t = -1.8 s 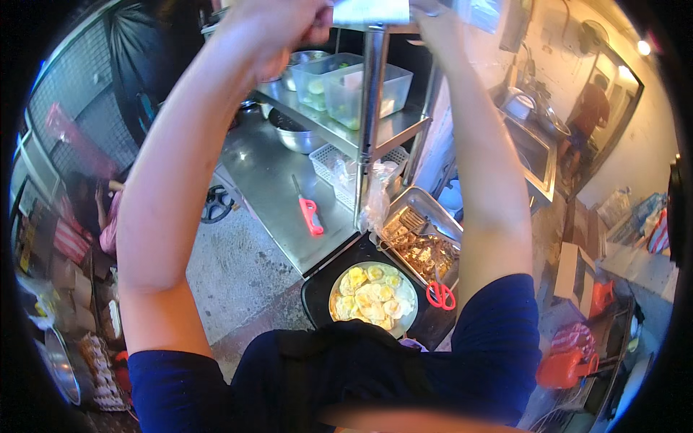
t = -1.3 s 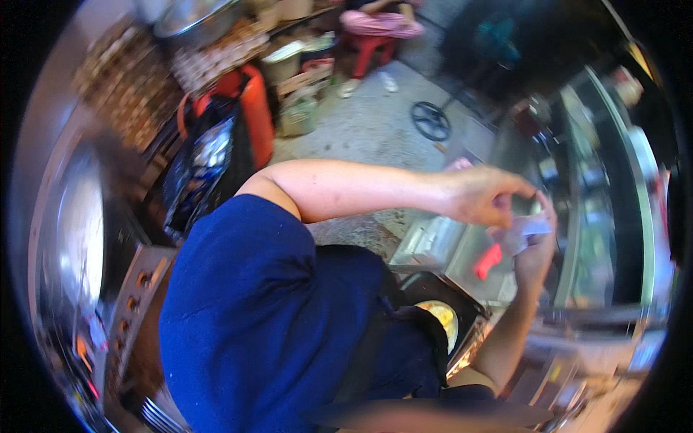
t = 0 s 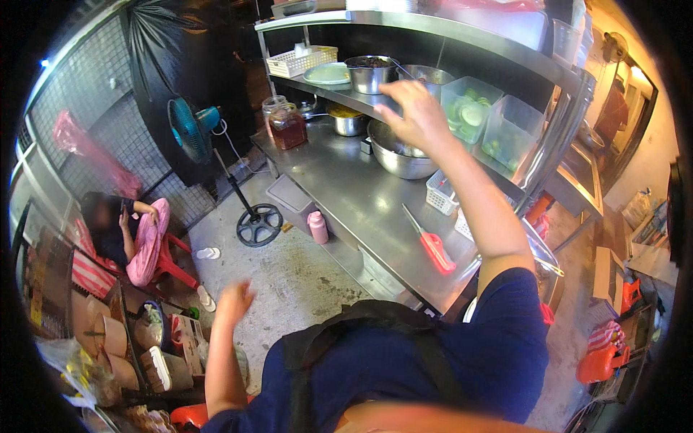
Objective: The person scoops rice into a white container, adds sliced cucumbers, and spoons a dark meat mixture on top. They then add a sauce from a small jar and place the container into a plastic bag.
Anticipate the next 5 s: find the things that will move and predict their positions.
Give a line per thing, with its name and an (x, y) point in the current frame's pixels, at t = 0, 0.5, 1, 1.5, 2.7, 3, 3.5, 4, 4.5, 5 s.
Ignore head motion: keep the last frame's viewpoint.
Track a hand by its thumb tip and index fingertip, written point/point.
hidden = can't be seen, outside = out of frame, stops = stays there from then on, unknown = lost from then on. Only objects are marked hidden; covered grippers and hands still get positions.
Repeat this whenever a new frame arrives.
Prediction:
left hand: (253, 294)/(248, 285) (339, 4)/outside outside outside outside outside unknown
right hand: (380, 110)/(385, 89) (367, 28)/(374, 0) (369, 25)/outside (373, 29)/(373, 4) outside outside outside outside unknown

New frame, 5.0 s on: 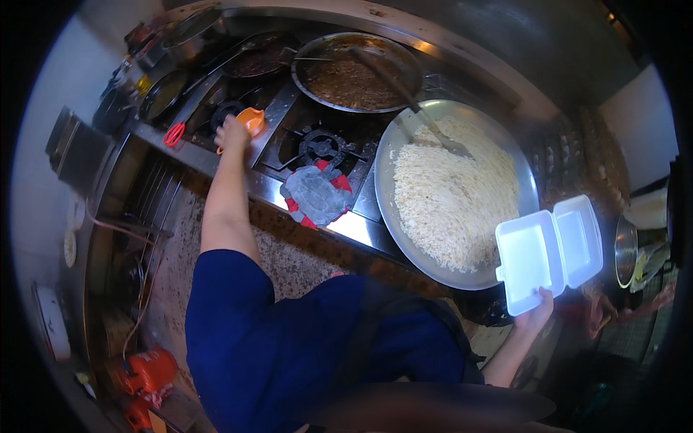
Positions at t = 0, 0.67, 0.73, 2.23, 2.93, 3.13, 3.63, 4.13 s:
white foam clamshell container: (554, 251) (559, 270) (561, 280) (536, 237) (548, 266) (549, 261) (560, 296) (550, 283)
orange plastic scoop: (250, 121) (420, 145) (437, 150) (499, 203) (518, 227) (537, 237) (482, 189) (538, 261)
left hand: (238, 127)/(232, 123) (378, 156)/(378, 154) (403, 162)/(406, 157) (475, 216)/(470, 213) (490, 225)/(495, 221) (501, 227)/(511, 224) (460, 189)/(457, 187) (511, 241)/(516, 239)
right hand: (541, 288)/(539, 271) (546, 292)/(542, 274) (547, 294)/(541, 276) (528, 238)/(518, 222) (544, 262)/(535, 242) (545, 261)/(536, 238) (554, 297)/(549, 276) (543, 290)/(538, 270)

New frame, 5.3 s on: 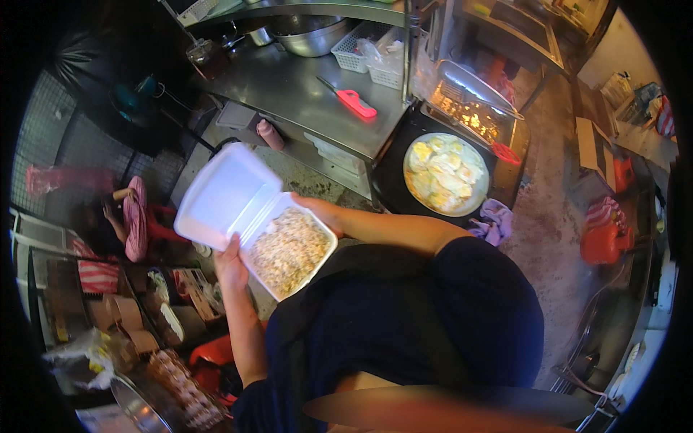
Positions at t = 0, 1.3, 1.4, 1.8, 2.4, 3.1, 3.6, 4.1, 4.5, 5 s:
white foam clamshell container: (258, 220) (279, 211) (288, 204) stops
metal tongs: (484, 89) (517, 192) (529, 203) (534, 254) (390, 278) (465, 271) (472, 269) (407, 223) (265, 243) (260, 258)
fried egg: hidden hidden hidden hidden hidden (503, 316) (505, 310) (509, 303) (303, 272) (299, 253)
left hand: (236, 234)/(231, 223) (241, 210)/(237, 192) (248, 208)/(247, 187) (237, 199)/(232, 178) (379, 345)/(389, 338) (462, 302)/(475, 294) (480, 303)/(488, 296) (421, 320)/(441, 302) (231, 291)/(228, 285) (225, 285)/(228, 269)
right hand: (290, 194)/(270, 217) (526, 221)/(537, 212) (531, 231)/(540, 223) (536, 286)/(537, 281) (355, 366)/(371, 359) (447, 410)/(454, 399) (452, 412)/(461, 400) (443, 404)/(451, 390) (372, 368)/(378, 352) (338, 302)/(346, 288)

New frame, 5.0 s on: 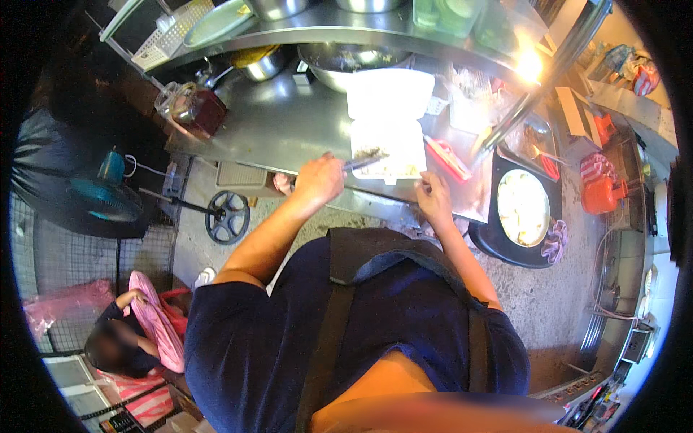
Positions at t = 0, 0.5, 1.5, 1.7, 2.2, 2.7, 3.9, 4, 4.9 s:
metal tongs: (351, 166) (343, 149) outside outside (344, 94) (339, 157) (314, 150) (313, 150) outside
cucumber slices: hidden hidden outside outside (401, 75) (375, 130) stops
single cucumber slice: hidden hidden hidden hidden hidden (362, 130) (342, 119) (340, 119) hidden
left hand: (340, 176)/(339, 166) (332, 169)/(330, 149) outside outside (324, 108)/(327, 96) (327, 168)/(326, 166) (304, 167)/(305, 165) (301, 166)/(302, 165) outside
right hand: (417, 185)/(422, 176) (484, 85)/(487, 77) (534, 102)/(535, 97) (524, 98)/(524, 93) (416, 83)/(415, 76) (384, 130)/(385, 129) (379, 129)/(380, 129) (378, 131)/(379, 131) (469, 87)/(465, 75)

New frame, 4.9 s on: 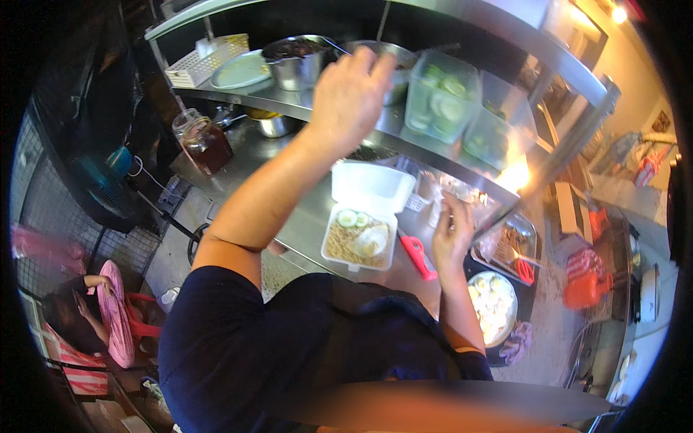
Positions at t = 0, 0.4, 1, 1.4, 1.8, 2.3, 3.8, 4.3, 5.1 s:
metal tongs: (403, 58) (231, 80) (152, 114) (125, 125) (126, 162) (130, 128) (190, 182) (208, 179) (262, 209)
rectangular steel tray with sauce cups: hidden hidden hidden hidden (180, 164) (176, 143) hidden hidden hidden
left hand: (387, 87)/(389, 63) (223, 111)/(221, 95) (150, 133)/(156, 128) (122, 141)/(128, 138) (126, 173)/(131, 170) (142, 155)/(144, 153) (191, 197)/(193, 199) (207, 195)/(209, 198) (252, 225)/(253, 225)
right hand: (448, 207)/(447, 195) (294, 67)/(289, 47) outside unknown

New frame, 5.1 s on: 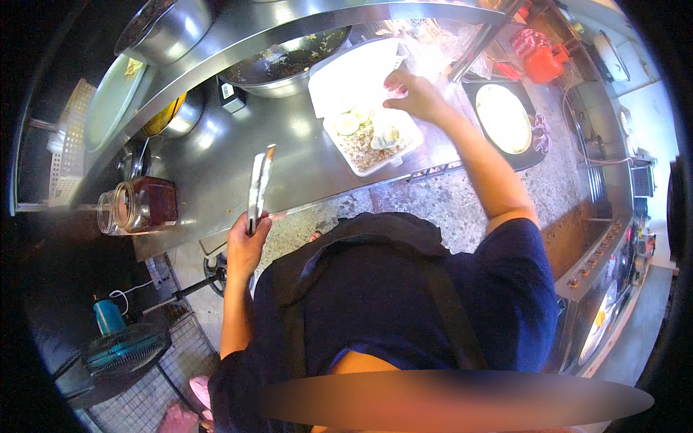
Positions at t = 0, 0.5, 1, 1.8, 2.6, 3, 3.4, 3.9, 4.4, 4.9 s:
metal tongs: (258, 197) (298, 198) (340, 159) (345, 142) (306, 147) (309, 145) (313, 141) (314, 144) (339, 147) (332, 159)
left hand: (267, 221)/(265, 219) (304, 220)/(293, 211) (334, 173)/(331, 159) (340, 152)/(341, 142) (303, 160)/(300, 146) (300, 161)/(298, 143) (304, 154)/(303, 143) (309, 161)/(306, 141) (330, 161)/(331, 143) (326, 181)/(316, 153)
right hand: (384, 102)/(385, 85) (394, 111)/(394, 98) (404, 144)/(403, 133) (408, 144)/(408, 129) (403, 131)/(405, 117) (381, 117)/(373, 109) (369, 113)/(365, 111) (405, 117)/(405, 108) (411, 139)/(405, 135) (409, 143)/(404, 138)

